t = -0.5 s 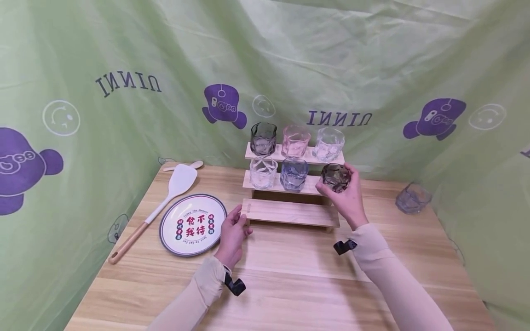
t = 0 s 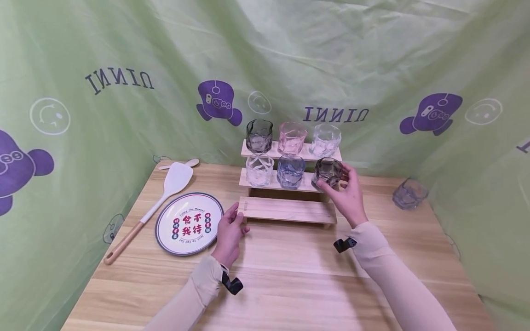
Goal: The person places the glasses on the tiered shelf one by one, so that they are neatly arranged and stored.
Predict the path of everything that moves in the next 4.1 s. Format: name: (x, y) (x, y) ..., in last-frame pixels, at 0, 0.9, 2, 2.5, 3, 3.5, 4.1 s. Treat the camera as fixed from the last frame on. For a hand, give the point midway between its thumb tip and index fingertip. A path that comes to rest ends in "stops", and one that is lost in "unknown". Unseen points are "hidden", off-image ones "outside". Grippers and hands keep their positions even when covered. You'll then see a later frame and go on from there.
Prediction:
blue-gray faceted glass: (409, 194) (409, 194) (392, 203) (391, 203) (391, 205) (373, 209) hidden
right hand: (331, 174) (414, 175) (394, 195) (394, 195) (397, 198) (373, 203) unknown

